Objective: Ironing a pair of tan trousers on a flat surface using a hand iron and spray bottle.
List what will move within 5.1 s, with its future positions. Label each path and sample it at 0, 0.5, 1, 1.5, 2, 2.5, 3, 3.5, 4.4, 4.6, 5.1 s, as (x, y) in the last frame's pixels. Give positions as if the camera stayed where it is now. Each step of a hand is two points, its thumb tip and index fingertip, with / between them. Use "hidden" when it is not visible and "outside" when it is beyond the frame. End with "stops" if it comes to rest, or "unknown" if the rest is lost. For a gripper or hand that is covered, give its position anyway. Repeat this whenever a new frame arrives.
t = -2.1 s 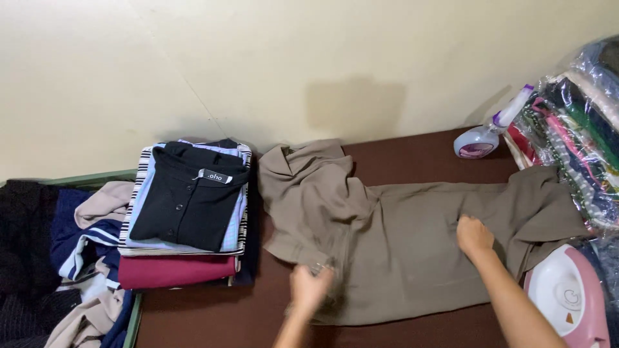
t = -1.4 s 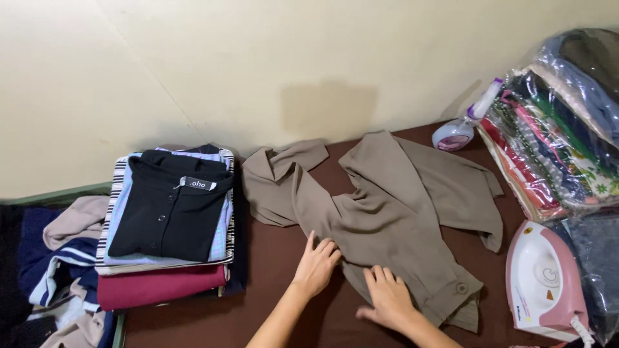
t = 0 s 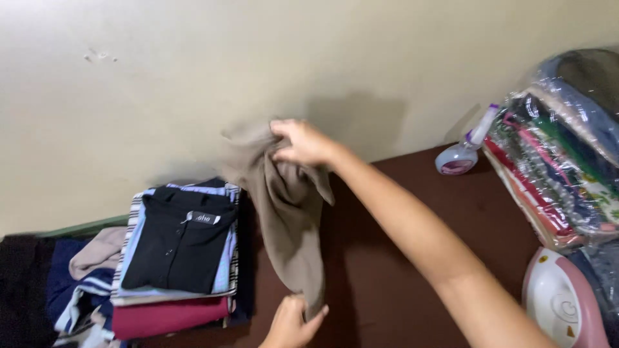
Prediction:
tan trousers: (288, 198) (387, 213) (426, 199) (415, 228) (417, 233) (416, 220) (414, 210) (399, 213) (427, 232) (425, 231) (418, 223)
left hand: (325, 310)/(313, 313) (304, 317)/(301, 307) (281, 287)/(279, 283) (301, 335)/(298, 315) (322, 290)/(311, 265) (320, 246)/(311, 241) (298, 221)/(282, 203) (296, 302)/(296, 266) (384, 272)/(370, 236) (384, 269)/(369, 234) (315, 244)/(299, 240)
right hand: (274, 158)/(274, 134) (514, 186)/(500, 171) (595, 165)/(612, 148) (481, 269)/(460, 248) (443, 210)/(450, 195) (449, 180)/(451, 159) (466, 178)/(477, 157) (485, 252)/(468, 236) (415, 187)/(415, 187) (432, 168)/(438, 156) (438, 183)/(439, 181)

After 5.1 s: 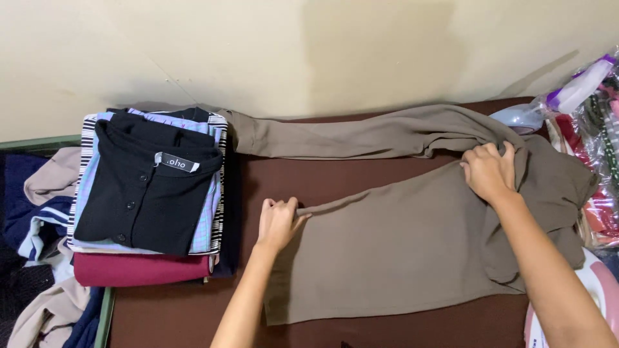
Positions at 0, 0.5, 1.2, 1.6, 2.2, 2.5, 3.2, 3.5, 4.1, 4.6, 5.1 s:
spray bottle with purple nozzle: (542, 106) (542, 106) (538, 176) outside outside outside (538, 310) (590, 103) (551, 93) stops
pink and white iron: (592, 304) (592, 304) (592, 304) (592, 304) (592, 304) (592, 304) (592, 304) (592, 304) (564, 314) (520, 291) (404, 236)
left hand: (309, 214)/(292, 207) (290, 228)/(271, 205) (303, 232)/(272, 208) (263, 258)/(253, 235) (258, 260)/(251, 239) (262, 261)/(254, 242) (329, 243)/(305, 223) (329, 249)/(303, 231) (336, 239)/(307, 218) (329, 238)/(300, 218) (330, 251)/(301, 224)
right hand: (464, 165)/(467, 162) (435, 182)/(447, 165) (572, 145)/(566, 133) (368, 327)/(365, 309) outside outside (528, 277)/(528, 260) (587, 86)/outside (566, 288)/(606, 281) (525, 298)/(549, 286) (406, 228)/(422, 217)

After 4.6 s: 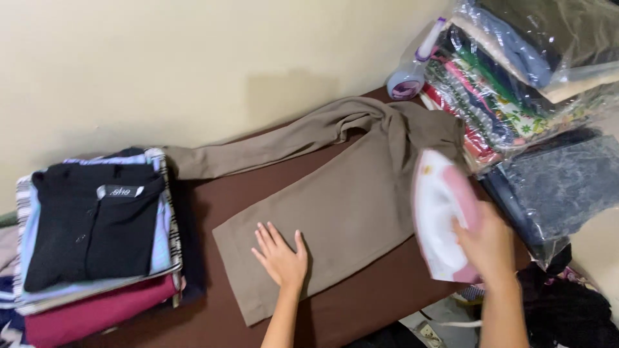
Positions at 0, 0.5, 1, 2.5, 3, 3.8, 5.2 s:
pink and white iron: (447, 217) (355, 209) (351, 206) (283, 217) (279, 231) (316, 252) (320, 251)
left hand: (297, 232)/(266, 223) (300, 243)/(268, 227) (298, 244)/(267, 228) (276, 260)/(239, 248) (273, 259)/(236, 250) (249, 265)/(245, 243) (258, 266)/(251, 247)
right hand: (453, 222)/(467, 208) (356, 202)/(366, 190) (355, 201)/(362, 188) (290, 207)/(289, 203) (286, 221)/(285, 215) (323, 254)/(320, 244) (333, 249)/(328, 241)

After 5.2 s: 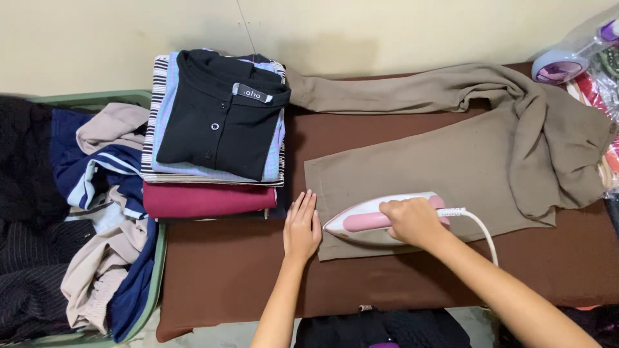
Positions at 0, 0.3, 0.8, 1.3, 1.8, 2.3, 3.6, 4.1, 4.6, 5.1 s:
pink and white iron: (382, 220) (439, 214) (348, 198) (341, 191) (343, 193) (346, 202) (375, 205) (370, 192) (381, 202) (394, 226)
left hand: (315, 215)/(314, 195) (326, 216)/(313, 195) (315, 213)/(310, 195) (314, 213)/(309, 195) (312, 214)/(308, 195) (312, 214)/(308, 195) (344, 208)/(330, 184) stops
right hand: (393, 223)/(391, 214) (440, 211)/(443, 199) (341, 185)/(355, 176) (331, 181)/(334, 181) (328, 184)/(334, 189) (331, 196)/(340, 201) (366, 184)/(370, 157) (369, 168)/(370, 147) (380, 174)/(381, 161) (389, 201)/(392, 185)

